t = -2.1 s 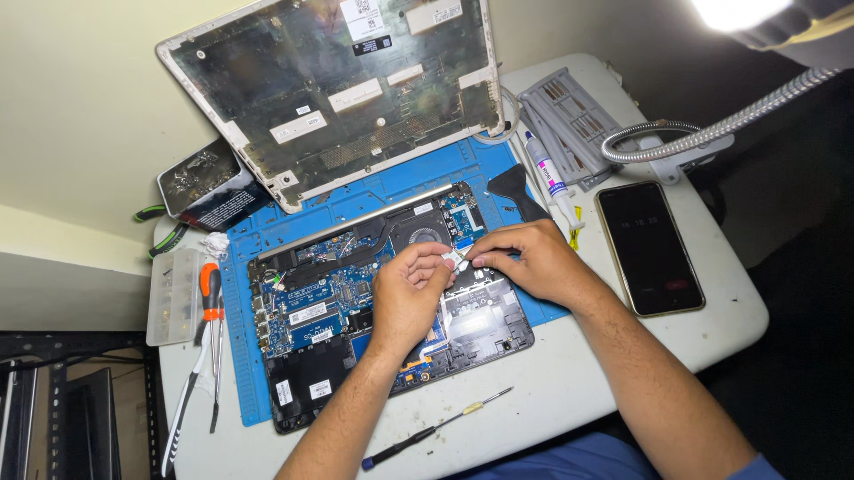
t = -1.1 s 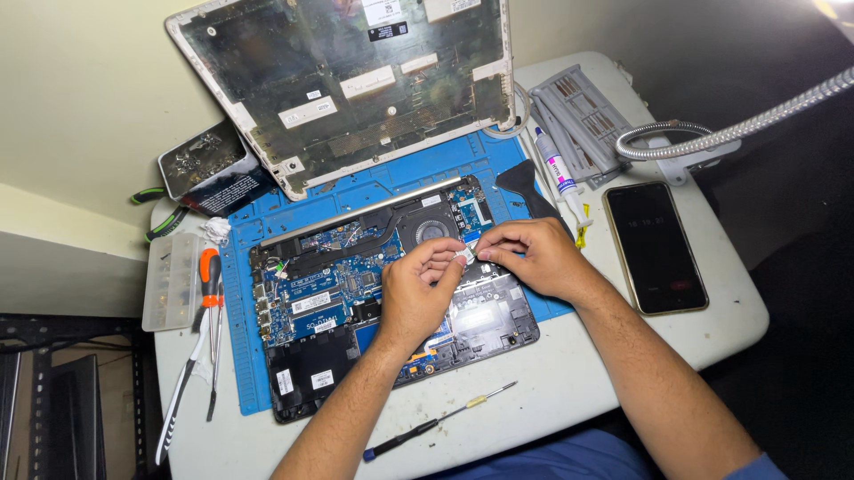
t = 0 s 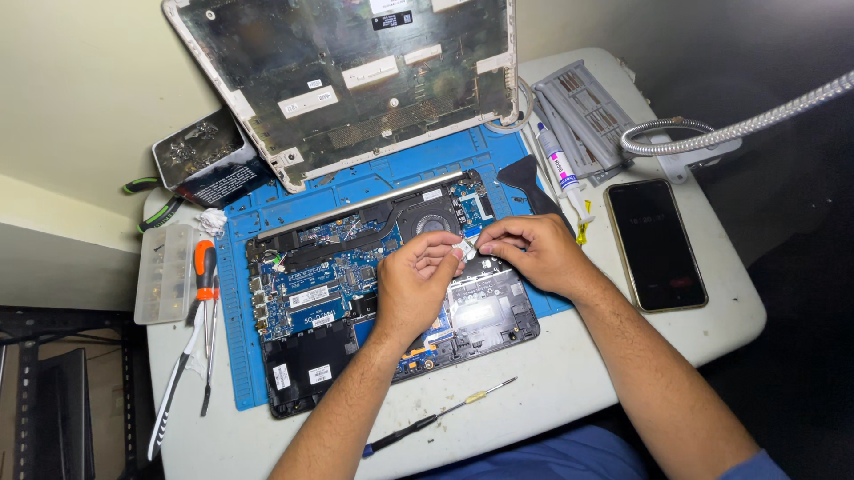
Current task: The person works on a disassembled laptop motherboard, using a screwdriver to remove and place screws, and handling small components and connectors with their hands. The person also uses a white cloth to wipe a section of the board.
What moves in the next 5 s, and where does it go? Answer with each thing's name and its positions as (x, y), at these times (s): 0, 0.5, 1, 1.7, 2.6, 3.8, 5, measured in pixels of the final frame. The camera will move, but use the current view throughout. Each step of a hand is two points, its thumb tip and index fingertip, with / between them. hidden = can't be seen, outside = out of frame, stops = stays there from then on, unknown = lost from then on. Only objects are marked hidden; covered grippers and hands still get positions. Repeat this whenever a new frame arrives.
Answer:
left hand: (457, 256)/(459, 242) (458, 254)/(459, 239) (460, 255)/(459, 239) (457, 259)/(457, 243) (475, 265)/(462, 243) (461, 252)/(468, 251) (460, 253)/(464, 246)

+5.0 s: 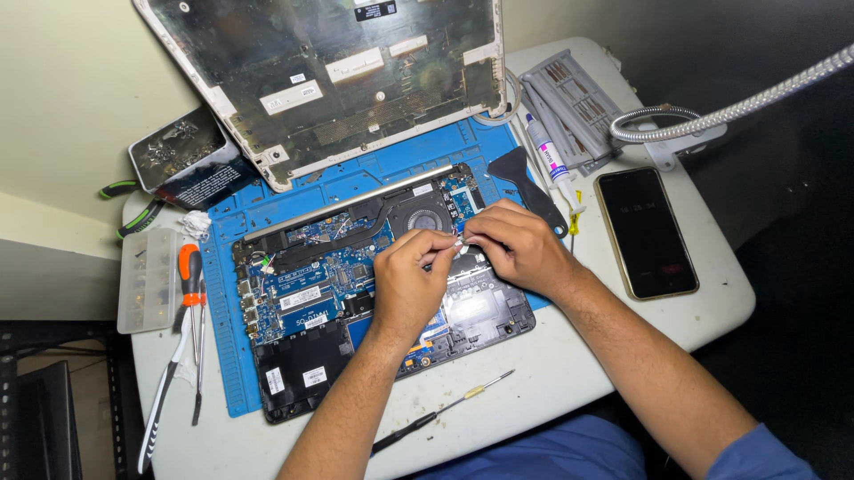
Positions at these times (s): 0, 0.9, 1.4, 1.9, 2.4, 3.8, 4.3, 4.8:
left hand: (452, 248)/(456, 241) (450, 263)/(453, 242) (405, 352)/(394, 333) (390, 352)/(387, 346) stops
right hand: (466, 233)/(461, 233) (463, 253)/(460, 233) (477, 251)/(468, 244) stops

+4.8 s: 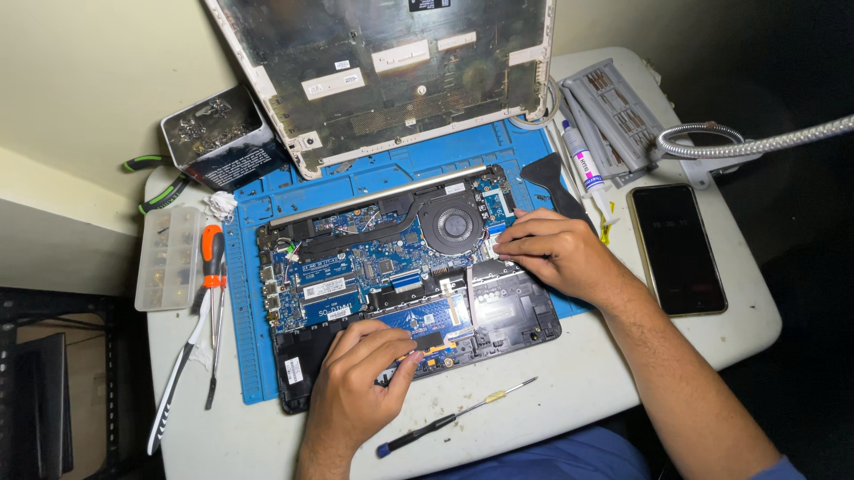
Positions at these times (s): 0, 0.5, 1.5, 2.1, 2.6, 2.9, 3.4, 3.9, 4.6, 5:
blue-capped precision screwdriver: (456, 416) (456, 416) (346, 325) (459, 223) (486, 216) (489, 214) (514, 195) hidden hidden hidden
left hand: (420, 355)/(415, 348) (428, 373)/(416, 356) (307, 350)/(289, 339) (428, 206)/(426, 207) (475, 201)/(474, 205) (479, 199)/(478, 203) (522, 192)/(516, 197) (516, 171)/(508, 184) (541, 183)/(533, 191) (537, 192)/(535, 186)
right hand: (505, 258)/(495, 251) (505, 260)/(496, 249) (506, 303)/(505, 253) (505, 307)/(501, 256) (501, 312)/(502, 256) (501, 312)/(503, 256) (499, 318)/(503, 256) stops

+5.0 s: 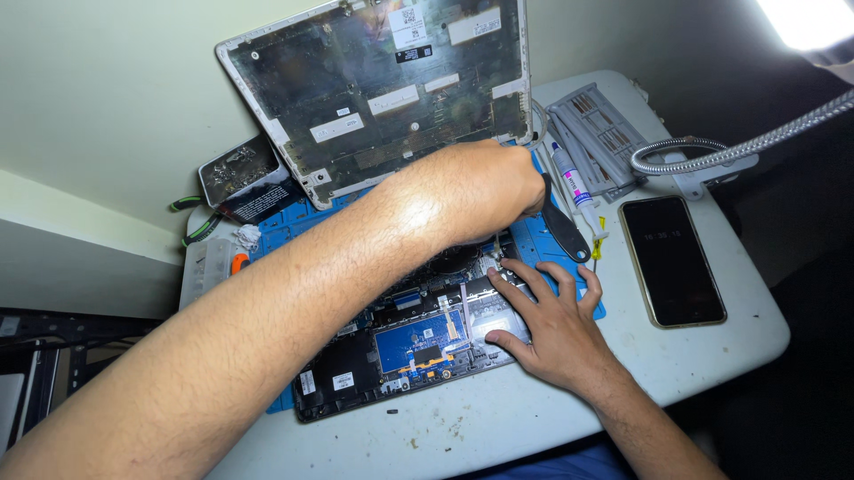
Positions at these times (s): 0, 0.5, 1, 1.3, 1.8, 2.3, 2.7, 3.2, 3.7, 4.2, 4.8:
blue-capped precision screwdriver: hidden hidden hidden hidden hidden hidden (429, 287) (442, 404) (451, 403) stops
left hand: (511, 211)/(510, 205) (523, 233)/(497, 217) (518, 206)/(504, 215) (538, 231)/(507, 222) (511, 216)/(495, 219) (538, 197)/(524, 206) (407, 296)/(400, 286) (431, 428)/(428, 408) (484, 286)/(493, 255) (494, 291)/(496, 260) (496, 292)/(494, 259)
right hand: (488, 333)/(492, 279) (485, 334)/(494, 285) (487, 334)/(491, 281) (485, 336)/(492, 286) (487, 335)/(491, 281) (488, 335)/(493, 284) (522, 307)/(513, 267) (492, 252)/(487, 242) (508, 258)/(500, 253) (499, 241)/(496, 237) (498, 242)/(495, 242)

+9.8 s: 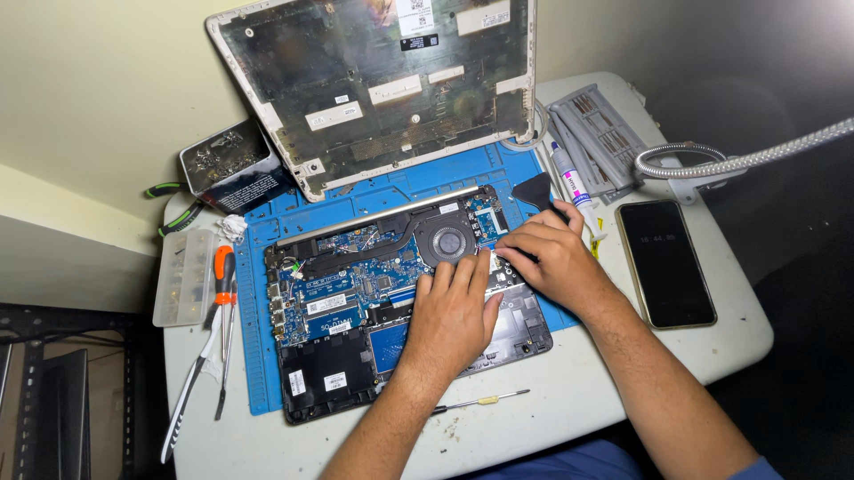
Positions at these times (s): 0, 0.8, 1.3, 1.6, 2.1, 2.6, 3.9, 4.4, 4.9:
left hand: (501, 296)/(488, 251) (501, 296)/(488, 250) (496, 292)/(485, 252) (498, 292)/(489, 255) (499, 294)/(486, 256) (499, 295)/(485, 257) (410, 316)/(408, 303) (465, 304)/(451, 305) (443, 305)/(446, 296)
right hand: (498, 249)/(500, 246) (499, 248)/(499, 246) (499, 247)/(499, 245) (497, 247)/(498, 247) (495, 247)/(497, 247) (494, 246)/(494, 248) (476, 277)/(472, 277) (459, 290)/(459, 273) (466, 278)/(472, 278)

